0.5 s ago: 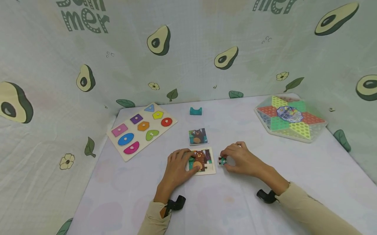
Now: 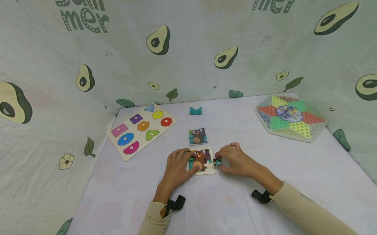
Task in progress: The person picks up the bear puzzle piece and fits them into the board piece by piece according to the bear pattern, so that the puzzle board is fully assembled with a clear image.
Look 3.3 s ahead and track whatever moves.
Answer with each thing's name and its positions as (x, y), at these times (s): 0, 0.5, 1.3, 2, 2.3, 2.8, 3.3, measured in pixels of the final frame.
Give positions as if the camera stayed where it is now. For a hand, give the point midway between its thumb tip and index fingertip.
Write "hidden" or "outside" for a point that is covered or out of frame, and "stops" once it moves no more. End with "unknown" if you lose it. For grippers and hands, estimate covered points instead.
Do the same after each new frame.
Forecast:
small teal and dark jigsaw piece: (217, 163) (212, 164) (208, 165) (207, 167) (207, 167) (207, 167) (210, 167)
right hand: (220, 165) (214, 166) (210, 168) (211, 169) (211, 171) (212, 170) (224, 164)

